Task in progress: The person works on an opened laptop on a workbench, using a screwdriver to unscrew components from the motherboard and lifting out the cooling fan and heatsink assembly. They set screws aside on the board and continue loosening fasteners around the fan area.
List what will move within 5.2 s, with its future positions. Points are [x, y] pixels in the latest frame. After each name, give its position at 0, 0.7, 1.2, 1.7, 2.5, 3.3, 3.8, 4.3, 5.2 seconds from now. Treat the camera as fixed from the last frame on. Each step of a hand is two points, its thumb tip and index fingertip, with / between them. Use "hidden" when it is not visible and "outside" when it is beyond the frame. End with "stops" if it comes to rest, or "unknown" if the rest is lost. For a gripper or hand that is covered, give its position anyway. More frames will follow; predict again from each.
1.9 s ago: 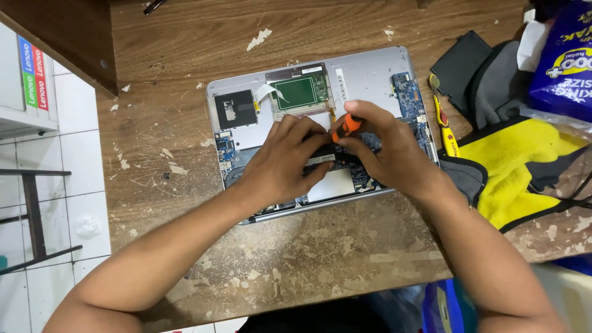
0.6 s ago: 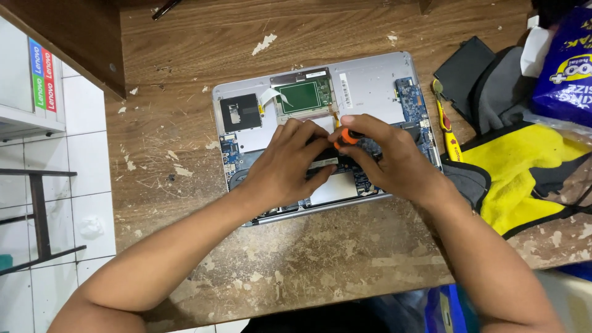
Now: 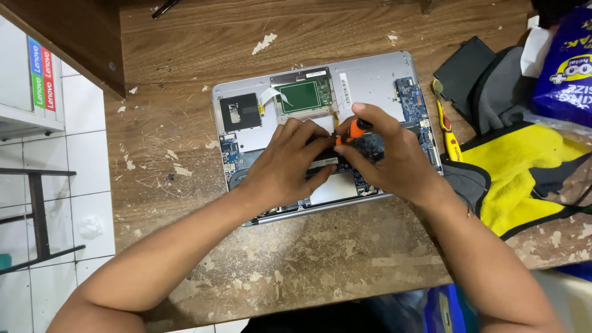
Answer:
orange and black screwdriver: [354, 130] [353, 130] [354, 130] [356, 131] [351, 134] [382, 100] [382, 100] [378, 102] [360, 118]
left hand: [331, 168]/[332, 148] [331, 169]/[332, 147] [331, 169]/[332, 147] [331, 169]/[331, 147] [330, 170]/[330, 146] [335, 165]/[332, 138] [332, 157]/[328, 143] [330, 153]/[328, 147] [325, 151]/[324, 145]
right hand: [341, 149]/[354, 103] [351, 146]/[353, 106] [347, 147]/[356, 102] [344, 147]/[355, 106] [349, 145]/[352, 109] [371, 114]/[412, 56] [371, 114]/[412, 56] [365, 118]/[407, 60] [349, 139]/[370, 91]

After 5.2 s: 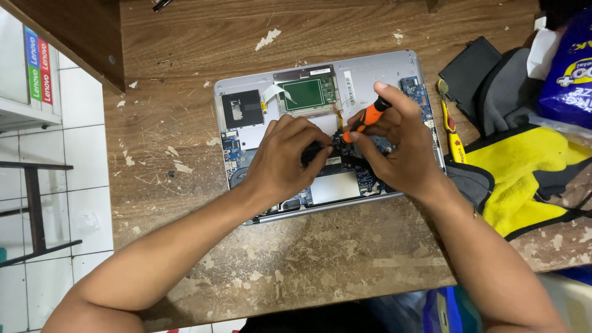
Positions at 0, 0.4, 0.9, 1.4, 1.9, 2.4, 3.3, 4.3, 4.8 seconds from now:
orange and black screwdriver: [366, 117] [362, 126] [378, 116] [390, 109] [393, 108] [391, 109] [387, 112] [384, 114] [370, 125]
left hand: [329, 150]/[328, 144] [330, 152]/[329, 143] [331, 151]/[329, 143] [337, 153]/[334, 146] [335, 150]/[333, 145] [335, 149]/[333, 145] [336, 152]/[333, 147] [310, 134]/[313, 128] [302, 133]/[310, 121]
right hand: [354, 138]/[377, 90] [356, 144]/[365, 109] [360, 130]/[393, 92] [373, 120]/[426, 70] [377, 117]/[432, 67] [374, 119]/[431, 71] [371, 125]/[422, 75] [368, 127]/[407, 87] [354, 141]/[387, 103]

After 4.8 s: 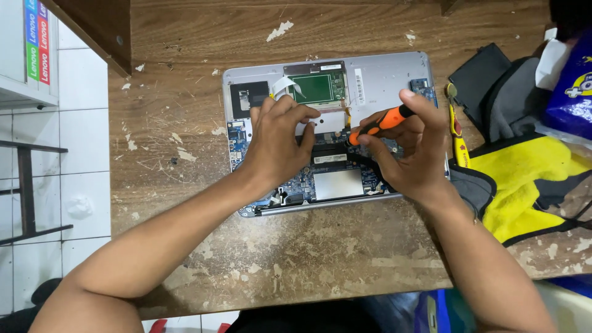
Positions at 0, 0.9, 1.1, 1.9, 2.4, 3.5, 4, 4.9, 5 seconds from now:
orange and black screwdriver: [382, 123] [347, 132] [339, 132] [321, 135] stops
left hand: [310, 127]/[319, 116] [304, 120]/[323, 117] [307, 118]/[323, 119] [318, 136]/[327, 104] [328, 145]/[332, 107] [326, 146]/[328, 126] [331, 151]/[329, 126] [332, 147]/[323, 123] [325, 146]/[328, 125]
right hand: [363, 138]/[402, 101] [335, 142]/[369, 100] [329, 144]/[357, 104] [311, 147]/[313, 113] [307, 149]/[315, 112] [317, 148]/[322, 137] [309, 150]/[314, 136] [314, 154]/[314, 134] [318, 148]/[317, 135]

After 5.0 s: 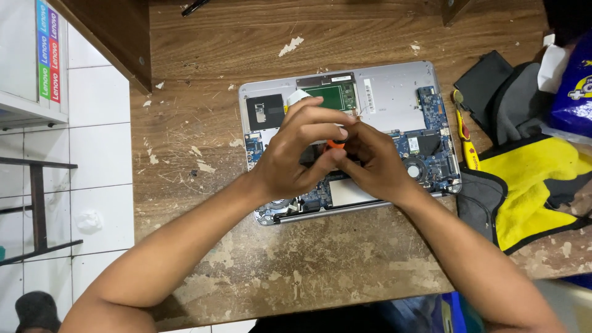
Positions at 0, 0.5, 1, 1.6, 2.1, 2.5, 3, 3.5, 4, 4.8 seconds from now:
orange and black screwdriver: [336, 143] [335, 146] [335, 145] [337, 142] [335, 139] [336, 139] [340, 138] [364, 122] [379, 105] [387, 103]
left hand: [347, 154]/[349, 135] [352, 161]/[352, 135] [351, 158]/[344, 135] [340, 147]/[354, 131] [338, 145]/[350, 127] [339, 147]/[351, 126] [344, 148]/[357, 124] [332, 145]/[351, 111] [332, 136]/[345, 127] [331, 146]/[347, 135]
right hand: [334, 156]/[332, 144] [334, 158]/[332, 145] [335, 155]/[331, 145] [336, 149]/[324, 146] [337, 151]/[327, 150] [335, 150]/[327, 146] [337, 150]/[325, 144] [347, 144]/[340, 130] [361, 124]/[359, 111] [370, 115]/[369, 109]

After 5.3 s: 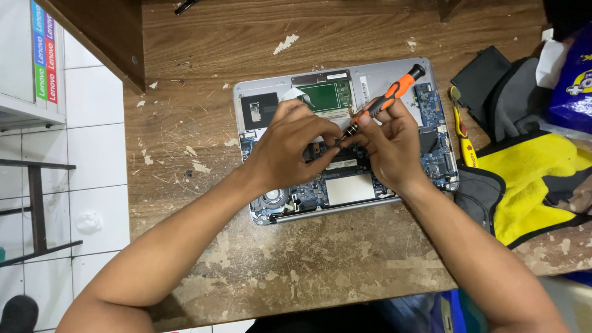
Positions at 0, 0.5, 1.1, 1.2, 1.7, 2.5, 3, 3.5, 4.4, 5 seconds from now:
orange and black screwdriver: [383, 102] [386, 102] [390, 104] [391, 104] [395, 103] [397, 105] [405, 112] [398, 121] [396, 123] [384, 131]
left hand: [335, 149]/[341, 136] [336, 147]/[340, 135] [329, 142]/[333, 132] [325, 143]/[327, 139] [321, 140]/[324, 137] [324, 177]/[314, 148] [325, 180]/[317, 153] [319, 165]/[317, 144] [342, 159]/[341, 159] [344, 161]/[340, 162]
right hand: [363, 116]/[365, 109] [360, 117]/[365, 108] [365, 117]/[371, 107] [366, 116]/[372, 106] [371, 116]/[376, 106] [371, 118]/[376, 108] [371, 128]/[381, 117] [363, 131]/[368, 125] [381, 128]/[373, 131] [362, 138]/[363, 136]

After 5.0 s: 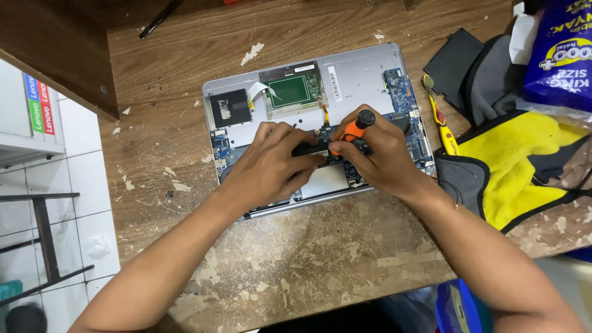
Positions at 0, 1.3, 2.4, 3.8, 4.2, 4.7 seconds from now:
orange and black screwdriver: [352, 131] [336, 155] [336, 146] [340, 142] stops
right hand: [330, 141]/[332, 139] [328, 163]/[334, 141] [334, 162]/[324, 124] [333, 158]/[333, 121] [333, 159]/[332, 118] [336, 154]/[336, 113]

